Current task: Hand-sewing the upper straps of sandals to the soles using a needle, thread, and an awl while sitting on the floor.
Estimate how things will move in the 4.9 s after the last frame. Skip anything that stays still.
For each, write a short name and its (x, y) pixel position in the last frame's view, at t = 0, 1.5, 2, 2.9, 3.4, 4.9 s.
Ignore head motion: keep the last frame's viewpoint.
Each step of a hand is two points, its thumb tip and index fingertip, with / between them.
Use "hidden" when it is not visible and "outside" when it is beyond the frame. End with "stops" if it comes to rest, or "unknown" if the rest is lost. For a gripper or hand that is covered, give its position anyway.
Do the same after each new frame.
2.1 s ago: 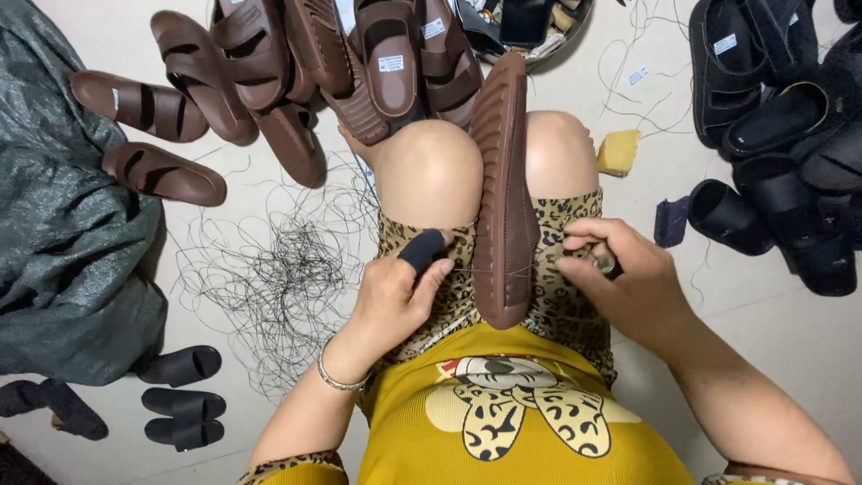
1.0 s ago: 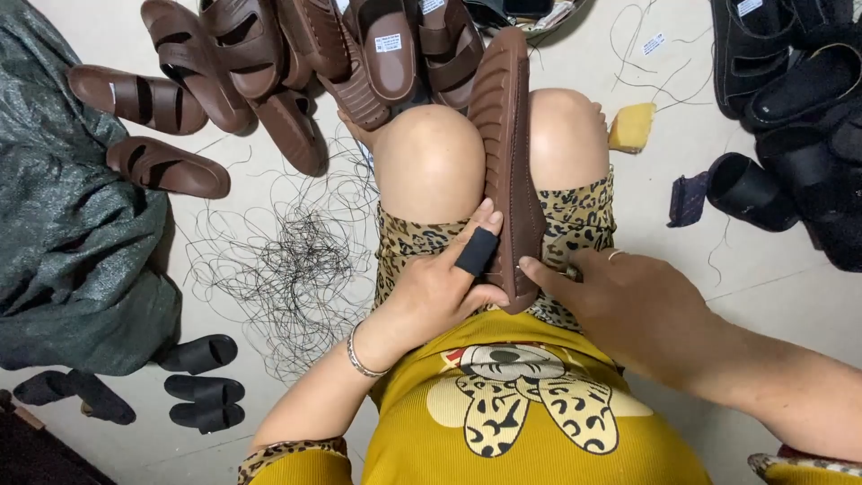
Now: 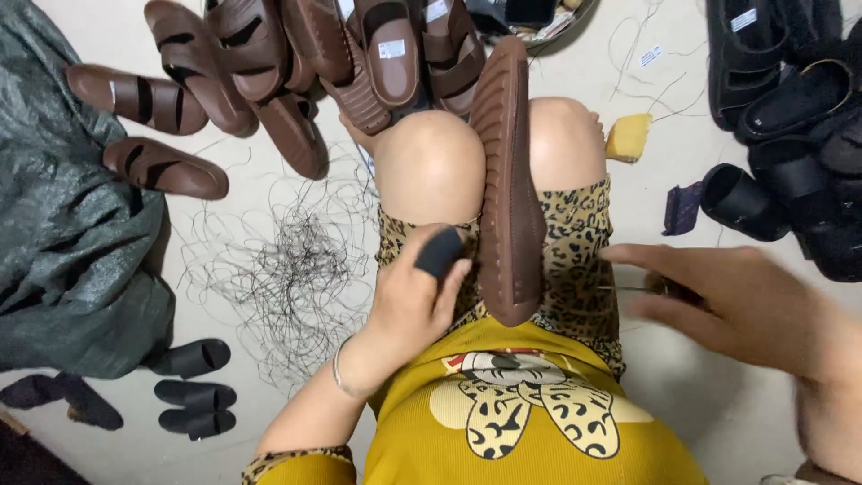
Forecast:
sewing awl: (655, 286) (614, 264) (572, 260) (564, 266) (544, 261) (638, 278)
dark sewing thread: (552, 283) hidden (510, 254) hidden hidden (567, 282)
left hand: (476, 268)/(471, 246) (456, 271)/(485, 270) (318, 125)/(346, 131) (496, 309)/(485, 212) (509, 298)/(489, 214) (532, 303)/(482, 203)
right hand: (637, 291)/(614, 248) (592, 271)/(582, 231) (568, 230)/(560, 282) (577, 297)/(528, 261) (550, 277)/(532, 261) (586, 300)/(581, 307)

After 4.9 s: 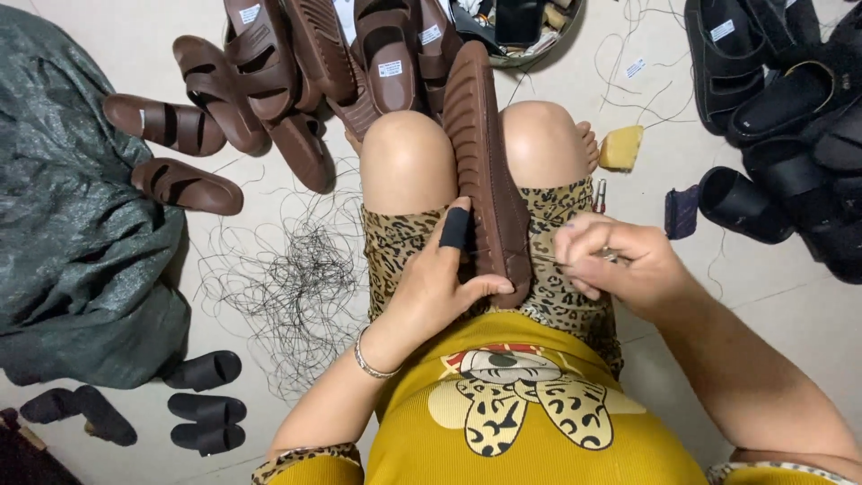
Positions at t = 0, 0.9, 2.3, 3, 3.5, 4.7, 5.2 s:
brown sandal: (488, 179) (491, 245) (488, 231) (488, 231) (493, 237) stops
sewing awl: (606, 255) hidden (637, 174) (660, 180) (544, 307) (590, 299) (595, 303)
dark sewing thread: (541, 263) (570, 301) hidden hidden hidden (516, 302) (528, 308)
left hand: (513, 288)/(464, 197) (484, 347)/(450, 305) (291, 249)/(271, 243) (412, 270)/(379, 223) (493, 345)/(468, 236) (467, 310)/(470, 276) (510, 366)/(490, 380)
right hand: (560, 278)/(556, 286) (844, 200)/(828, 211) (635, 175)/(632, 163) (658, 174)/(648, 174) (559, 331)/(518, 306) (584, 322)/(557, 281) (560, 327)/(551, 311)

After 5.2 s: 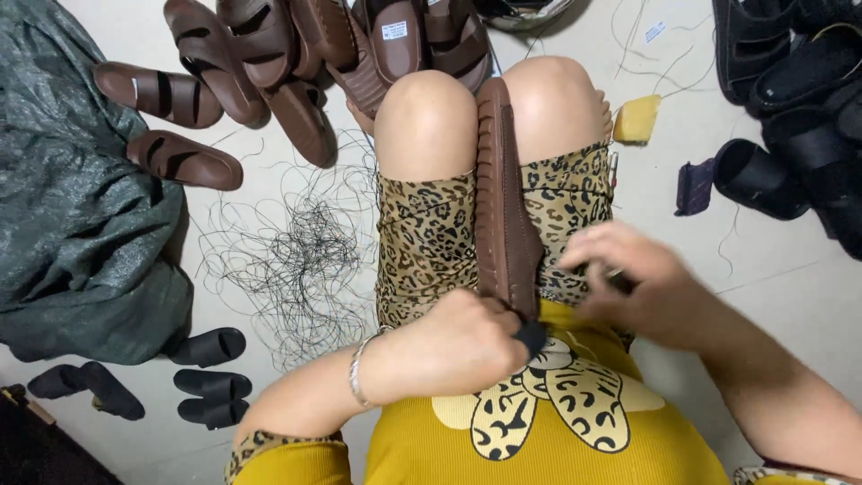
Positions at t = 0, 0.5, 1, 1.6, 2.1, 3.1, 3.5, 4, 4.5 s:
sewing awl: (613, 276) (586, 291) (600, 276) (576, 296) hidden hidden (555, 274) (526, 264) (551, 268)
dark sewing thread: (541, 282) (536, 290) (534, 274) (535, 299) hidden hidden hidden hidden (510, 264)
left hand: (521, 340)/(501, 354) (551, 369)/(538, 360) (432, 260)/(422, 233) (528, 346)/(505, 359) (430, 327)/(429, 340) (344, 167)/(329, 134) (503, 304)/(482, 196) (502, 295)/(473, 207) (489, 277)/(479, 280)
right hand: (576, 301)/(566, 285) (554, 304)/(548, 286) (552, 301)/(559, 259) (540, 304)/(510, 298) unknown

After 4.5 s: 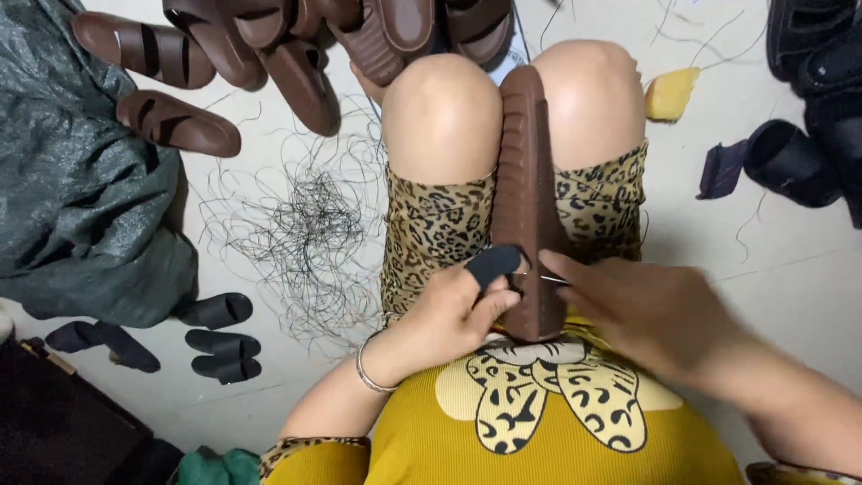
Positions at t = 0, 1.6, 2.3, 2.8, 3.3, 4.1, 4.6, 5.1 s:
sewing awl: (571, 283) hidden hidden (583, 276) (547, 272) (692, 282) (581, 295) hidden
dark sewing thread: (528, 276) (570, 282) (530, 275) hidden hidden (552, 272) (550, 282) hidden
left hand: (504, 290)/(494, 292) (370, 238)/(368, 261) (203, 75)/(243, 91) (500, 285)/(479, 192) (514, 297)/(492, 196) (452, 257)/(443, 245) (254, 206)/(242, 191) (473, 314)/(454, 329)
right hand: (586, 298)/(564, 257) (856, 148)/outside (619, 234)/(611, 279) (587, 303)/(547, 270) (551, 302)/(550, 278) (673, 281)/(640, 232) (605, 317)/(580, 281) unknown

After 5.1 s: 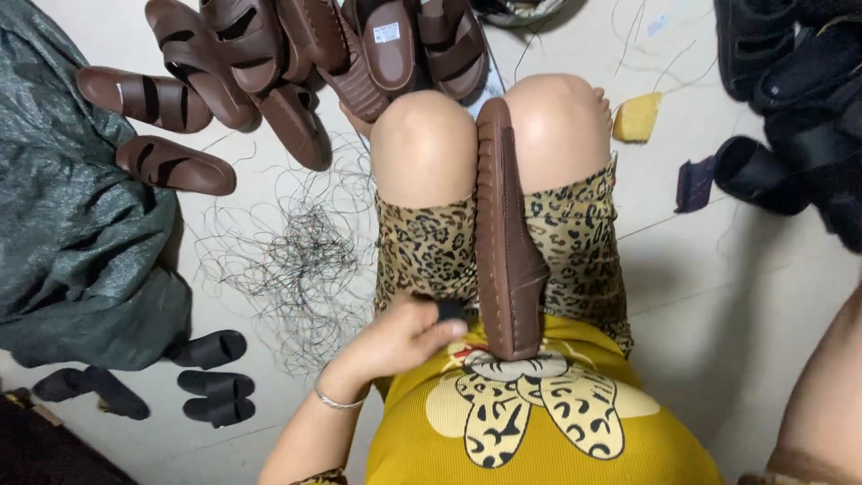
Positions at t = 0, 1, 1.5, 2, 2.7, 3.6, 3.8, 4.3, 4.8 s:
sewing awl: hidden hidden (559, 275) (531, 269) (654, 270) (588, 305) hidden hidden hidden
dark sewing thread: hidden hidden hidden hidden (540, 272) (528, 284) (533, 290) (552, 255) (527, 272)
left hand: (463, 327)/(446, 343) (342, 204)/(312, 160) (506, 307)/(484, 208) (504, 299)/(476, 219) (446, 261)/(442, 242) (478, 285)/(478, 259) (474, 292)/(474, 266) (461, 318)/(439, 332) (357, 106)/(386, 79)

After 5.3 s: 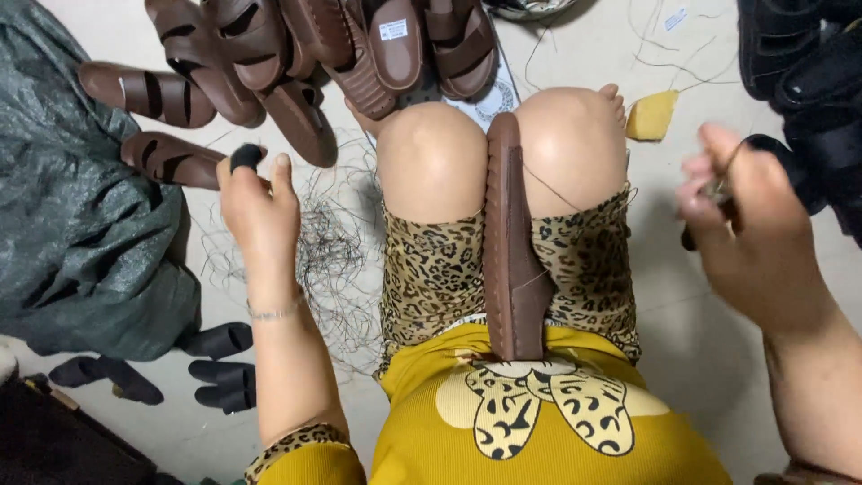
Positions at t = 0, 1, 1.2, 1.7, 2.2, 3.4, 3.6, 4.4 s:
sewing awl: (714, 193) (533, 275) (537, 273) (587, 282) (621, 262) hidden hidden hidden
dark sewing thread: (552, 193) (561, 200) (561, 200) (544, 279) (557, 199) (538, 261) (536, 268) (436, 213)
left hand: (290, 158)/(276, 154) (508, 310)/(481, 210) (500, 306)/(471, 240) (495, 296)/(495, 293) (532, 297)/(526, 324) (426, 315)/(460, 298) (467, 320)/(442, 343) (322, 65)/(349, 86)
right hand: (679, 204)/(687, 155) (540, 289)/(530, 266) (535, 283)/(525, 257) (607, 287)/(581, 253) (570, 272)/(573, 285) (591, 234)/(589, 234) (845, 91)/(837, 82) (595, 234)/(601, 275)

